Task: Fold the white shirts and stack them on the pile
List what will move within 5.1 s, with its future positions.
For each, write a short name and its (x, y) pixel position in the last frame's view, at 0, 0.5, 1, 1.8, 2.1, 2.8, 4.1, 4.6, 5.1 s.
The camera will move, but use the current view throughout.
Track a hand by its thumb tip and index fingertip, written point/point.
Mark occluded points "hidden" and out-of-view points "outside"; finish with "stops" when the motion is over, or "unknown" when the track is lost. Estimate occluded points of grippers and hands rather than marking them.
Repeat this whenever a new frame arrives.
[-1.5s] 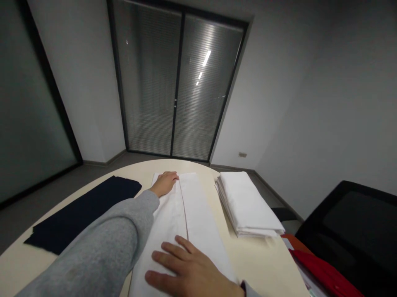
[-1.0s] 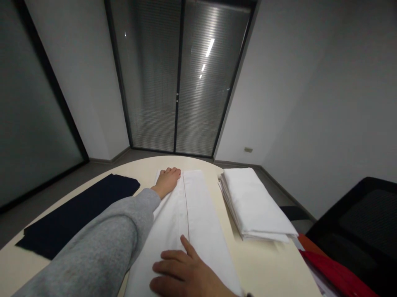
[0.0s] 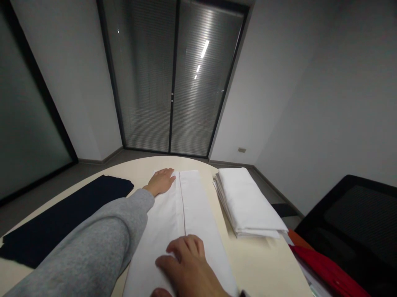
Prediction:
white shirt: (177, 224) (178, 224) (171, 236) (175, 234) (174, 238) outside outside outside outside
left hand: (174, 176)/(174, 170) (173, 170)/(173, 164) (156, 178)/(152, 172) (161, 182)/(163, 181) (157, 178)/(162, 174) (114, 280)/(123, 280) (133, 243)/(136, 213) (146, 214)/(144, 197) (138, 230)/(143, 189)
right hand: (154, 296)/(154, 262) outside/(145, 253) outside/(147, 252) (194, 186)/(199, 186) (194, 181)/(197, 182) (217, 253)/(205, 252) (202, 249)/(207, 224) (199, 209)/(199, 198) unknown

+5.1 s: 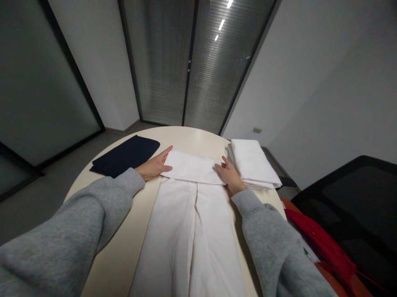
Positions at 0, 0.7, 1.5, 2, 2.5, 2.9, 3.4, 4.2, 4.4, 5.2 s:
white shirt: (192, 219) (192, 219) (190, 218) (191, 221) (191, 228) (192, 219) (192, 207) (192, 206) (192, 202) (194, 203)
left hand: (173, 169)/(173, 146) (176, 172)/(176, 155) (190, 175)/(189, 162) (135, 285)/(164, 269) outside (148, 244)/(155, 250) (164, 238)/(162, 186) (170, 192)/(166, 172) (169, 186)/(166, 170) (170, 199)/(174, 183)

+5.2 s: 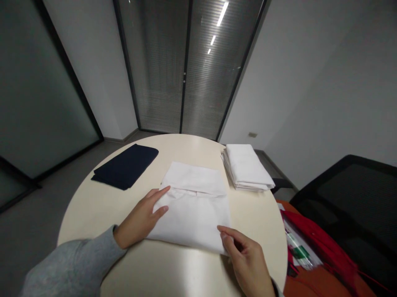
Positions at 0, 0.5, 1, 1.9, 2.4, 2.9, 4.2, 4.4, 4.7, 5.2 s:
white shirt: (190, 206) (190, 204) (192, 201) (192, 201) (191, 211) (187, 216) (187, 214) (187, 204) (186, 202) (186, 200)
left hand: (167, 204)/(170, 187) (166, 203)/(169, 190) (181, 224)/(187, 197) (215, 248)/(222, 214) unknown
right hand: (221, 232)/(216, 229) (183, 235)/(179, 205) (184, 234)/(178, 203) (200, 166)/(198, 162) (198, 230)/(193, 221) (188, 234)/(182, 228) (193, 223)/(195, 193) (192, 234)/(194, 196) (192, 237)/(190, 204) (197, 222)/(193, 215)

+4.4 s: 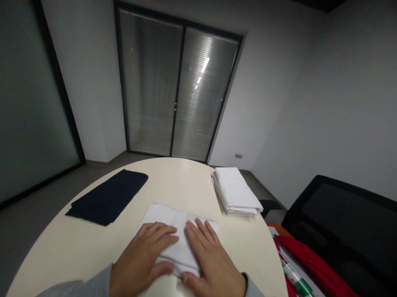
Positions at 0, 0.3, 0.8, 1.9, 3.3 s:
white shirt: (177, 238) (176, 236) (177, 233) (174, 236) (180, 245)
left hand: (170, 269)/(180, 245) (166, 256)/(174, 246) (167, 250)/(175, 245) (170, 253)/(169, 257) (172, 223)/(172, 204)
right hand: (183, 278)/(185, 227) (183, 282)/(180, 238) (188, 261)/(184, 251) (179, 273)/(182, 268) (197, 243)/(200, 220)

